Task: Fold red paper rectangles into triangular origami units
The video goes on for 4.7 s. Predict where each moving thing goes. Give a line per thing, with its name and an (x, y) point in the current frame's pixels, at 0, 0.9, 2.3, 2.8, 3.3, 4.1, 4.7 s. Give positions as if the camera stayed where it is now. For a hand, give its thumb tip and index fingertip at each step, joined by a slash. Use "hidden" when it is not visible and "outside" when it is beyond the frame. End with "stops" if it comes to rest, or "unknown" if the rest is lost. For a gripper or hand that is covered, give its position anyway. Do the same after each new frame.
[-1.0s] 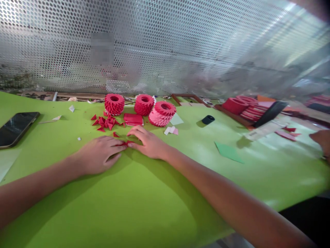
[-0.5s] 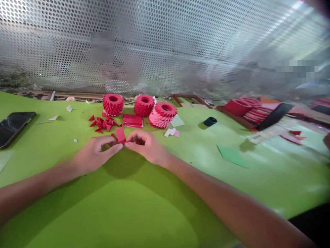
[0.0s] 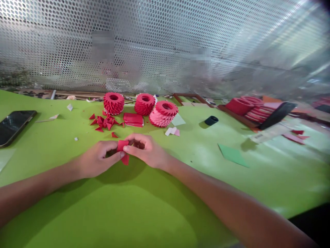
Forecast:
red folded paper piece: (123, 148) (123, 148) (121, 154) (121, 157) (122, 156) (121, 157) (120, 158)
left hand: (126, 153)/(123, 160) (122, 147)/(115, 157) (121, 146)/(112, 157) (120, 149)/(110, 160) (121, 149)/(114, 160) (119, 148)/(116, 158) (118, 147)/(114, 158)
right hand: (121, 148)/(121, 147) (125, 141)/(124, 143) (121, 150)/(126, 156) (120, 154)/(124, 157) (121, 150)/(127, 156) (120, 154)/(124, 158) (121, 154)/(125, 159)

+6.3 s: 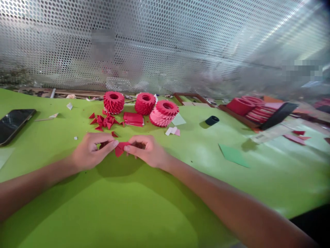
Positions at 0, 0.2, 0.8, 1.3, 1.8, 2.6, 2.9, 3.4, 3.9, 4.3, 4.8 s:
red folded paper piece: (121, 148) (121, 141) (121, 142) (120, 146) (119, 145) (123, 147) (122, 146) stops
left hand: (118, 142)/(115, 153) (114, 134)/(112, 148) (120, 142)/(120, 144) (117, 144)/(119, 143) (116, 145)/(118, 144) (123, 144)/(116, 156) (122, 144)/(116, 156) (122, 146)/(119, 154) (122, 147)/(123, 154) stops
right hand: (122, 149)/(124, 154) (126, 144)/(124, 145) (125, 153)/(122, 153) (122, 157)/(121, 153) (122, 152)/(123, 147) (120, 160)/(122, 145) (122, 148)/(128, 155) (122, 147)/(126, 153) (124, 144)/(121, 149) (123, 142)/(123, 152) (123, 143)/(125, 153)

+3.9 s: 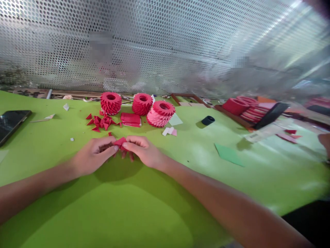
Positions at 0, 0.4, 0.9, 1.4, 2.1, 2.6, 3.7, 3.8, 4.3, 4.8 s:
red folded paper piece: (120, 143) (119, 145) (120, 144) (120, 148) (121, 149) (123, 151) (123, 151) (124, 150) (124, 153) (125, 154)
left hand: (119, 147)/(120, 154) (120, 148)/(119, 156) (119, 146)/(119, 157) (119, 148)/(120, 157) (119, 145)/(119, 155) (122, 152)/(117, 158) (120, 148)/(118, 156) (118, 144)/(118, 153) (121, 149)/(116, 157) (122, 151)/(113, 159)
right hand: (121, 144)/(118, 149) (120, 142)/(120, 152) (120, 144)/(122, 154) (119, 144)/(122, 151) (119, 147)/(124, 154) (122, 152)/(126, 157) (122, 149)/(126, 155) (123, 148)/(127, 154) (121, 150)/(126, 157) (121, 152)/(126, 158)

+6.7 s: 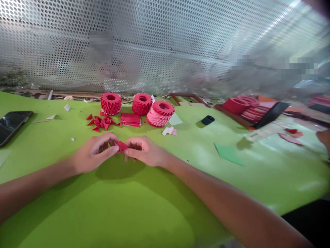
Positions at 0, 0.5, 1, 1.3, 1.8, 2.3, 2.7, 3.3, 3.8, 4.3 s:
left hand: (119, 148)/(120, 147) (116, 145)/(114, 145) (116, 145)/(116, 151) (117, 146)/(118, 152) (114, 144)/(112, 152) (115, 144)/(113, 152) (115, 145)/(113, 152) (115, 148)/(122, 148) (114, 149)/(121, 150) (116, 149)/(122, 147)
right hand: (122, 151)/(124, 155) (122, 148)/(125, 154) (125, 139)/(124, 151) (123, 141)/(122, 153) (124, 142)/(123, 151) (120, 145)/(121, 152) (119, 145)/(120, 151) (122, 142)/(123, 149) (123, 146)/(120, 149) (122, 145)/(120, 147)

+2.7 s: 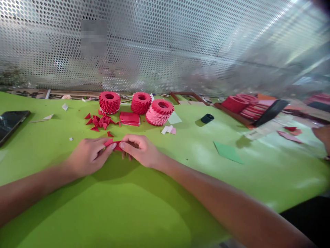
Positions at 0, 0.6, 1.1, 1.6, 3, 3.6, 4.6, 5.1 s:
left hand: (113, 144)/(112, 152) (113, 148)/(120, 147) (112, 149)/(119, 150) (114, 149)/(121, 146) (112, 146)/(120, 143) (117, 144)/(113, 153) stops
right hand: (118, 144)/(119, 150) (120, 142)/(122, 148) (121, 145)/(119, 149) (121, 144)/(118, 147) (121, 143)/(122, 149) (116, 150)/(119, 156) stops

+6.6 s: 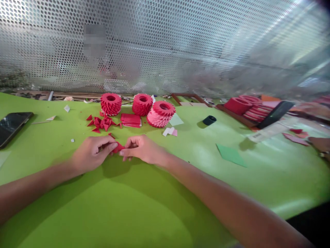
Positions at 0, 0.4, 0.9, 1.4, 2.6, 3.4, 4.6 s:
left hand: (116, 145)/(114, 153) (116, 144)/(115, 152) (116, 142)/(115, 149) (118, 145)/(113, 155) (118, 152)/(118, 151) (116, 149)/(116, 148) (114, 149)/(114, 150)
right hand: (116, 156)/(124, 154) (116, 155)/(123, 154) (119, 147)/(123, 152) (118, 150)/(121, 154) (120, 150)/(124, 157) (120, 150)/(121, 153) (118, 154)/(121, 156)

